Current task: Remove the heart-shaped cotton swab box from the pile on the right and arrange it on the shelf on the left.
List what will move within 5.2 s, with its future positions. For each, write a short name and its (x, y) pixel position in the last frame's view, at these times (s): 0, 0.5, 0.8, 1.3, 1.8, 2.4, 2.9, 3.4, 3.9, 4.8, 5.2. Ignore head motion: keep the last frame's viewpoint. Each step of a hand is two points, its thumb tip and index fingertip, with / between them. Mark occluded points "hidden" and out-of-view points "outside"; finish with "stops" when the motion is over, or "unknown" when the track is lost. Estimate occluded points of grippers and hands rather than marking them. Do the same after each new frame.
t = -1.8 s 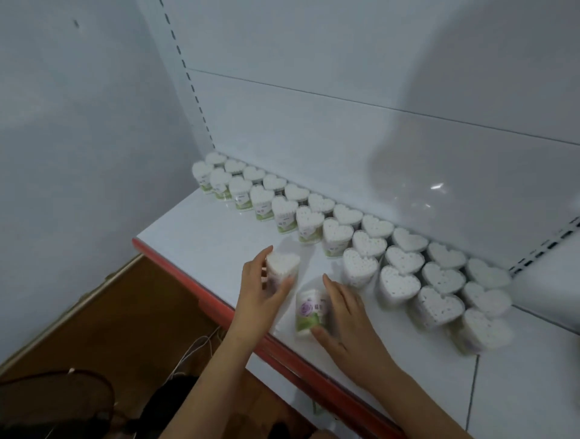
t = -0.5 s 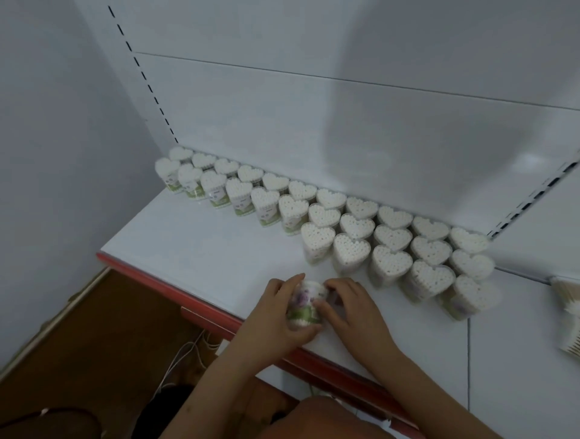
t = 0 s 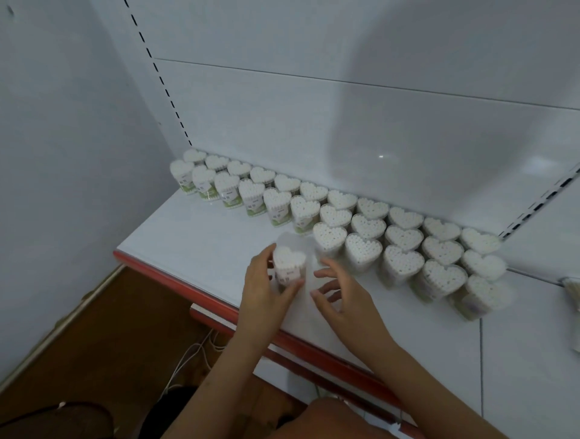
heart-shaped cotton swab box: (289, 265) (295, 232) stops
left hand: (302, 279)/(277, 242) (303, 242)/(284, 219) (304, 241)/(285, 215) (434, 279)/(437, 249) outside unknown
right hand: (310, 291)/(317, 259) (323, 304)/(318, 286) (323, 304)/(318, 285) (509, 254)/(516, 224) unknown

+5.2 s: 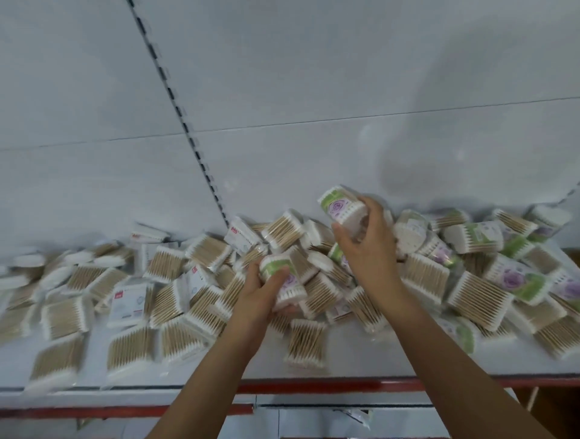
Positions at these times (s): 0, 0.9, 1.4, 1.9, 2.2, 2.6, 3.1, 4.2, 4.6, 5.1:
heart-shaped cotton swab box: (283, 280) outside outside outside outside outside outside outside stops
heart-shaped cotton swab box: (343, 207) outside outside outside outside outside outside outside outside outside
left hand: (288, 271)/(282, 258) outside outside outside outside outside outside outside outside outside
right hand: (335, 222)/(356, 197) outside outside outside outside outside outside outside outside outside

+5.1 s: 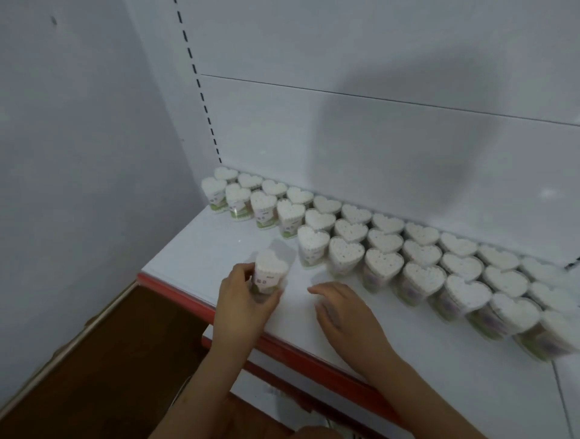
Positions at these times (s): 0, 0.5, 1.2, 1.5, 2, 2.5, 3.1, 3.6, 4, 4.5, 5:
heart-shaped cotton swab box: (269, 272) (278, 236) (280, 234) stops
left hand: (284, 288)/(260, 266) (292, 252)/(269, 229) (287, 253)/(270, 223) (299, 248)/(290, 226) outside unknown
right hand: (318, 304)/(309, 288) (313, 312)/(304, 292) (313, 311)/(304, 291) (350, 278)/(341, 260) outside unknown

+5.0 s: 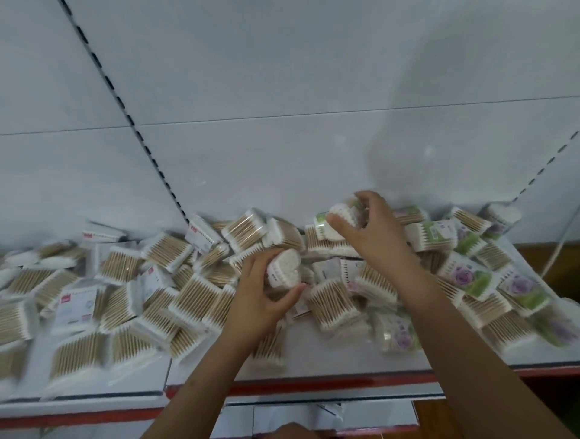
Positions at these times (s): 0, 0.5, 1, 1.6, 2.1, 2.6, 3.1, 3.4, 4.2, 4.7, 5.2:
heart-shaped cotton swab box: (285, 271) (147, 314) outside outside outside outside outside outside outside stops
heart-shaped cotton swab box: (345, 217) (173, 243) outside outside outside outside outside outside outside outside outside
left hand: (304, 285)/(288, 250) (165, 329)/(138, 297) outside outside outside outside outside outside outside outside outside
right hand: (328, 216)/(355, 193) (147, 233)/(174, 220) outside outside outside outside outside outside outside outside outside

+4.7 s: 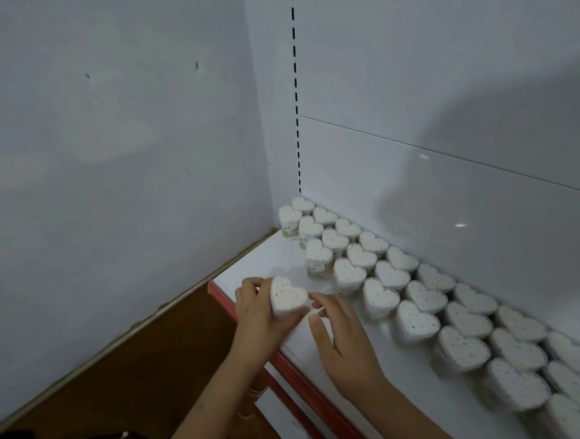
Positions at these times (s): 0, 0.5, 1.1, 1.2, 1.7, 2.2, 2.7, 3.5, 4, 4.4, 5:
heart-shaped cotton swab box: (289, 298) (291, 243) stops
left hand: (309, 311)/(285, 282) (300, 256)/(291, 236) (301, 255)/(300, 233) (300, 255)/(299, 236) (365, 289)/(375, 275) unknown
right hand: (313, 315)/(307, 294) (309, 327)/(312, 316) (313, 326)/(314, 316) (313, 323)/(314, 316) (445, 289)/(435, 274) unknown

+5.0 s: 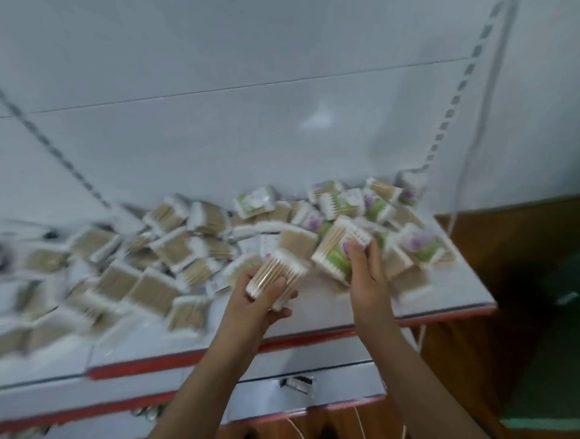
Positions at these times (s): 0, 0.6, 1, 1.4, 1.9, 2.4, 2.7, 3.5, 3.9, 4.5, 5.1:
heart-shaped cotton swab box: (275, 278) outside outside outside outside outside outside outside outside outside outside
heart-shaped cotton swab box: (342, 248) outside outside outside outside outside outside outside outside outside outside
left hand: (283, 282)/(276, 266) outside outside outside outside outside outside outside outside outside outside
right hand: (350, 244)/(345, 231) outside outside outside outside outside outside outside outside outside outside

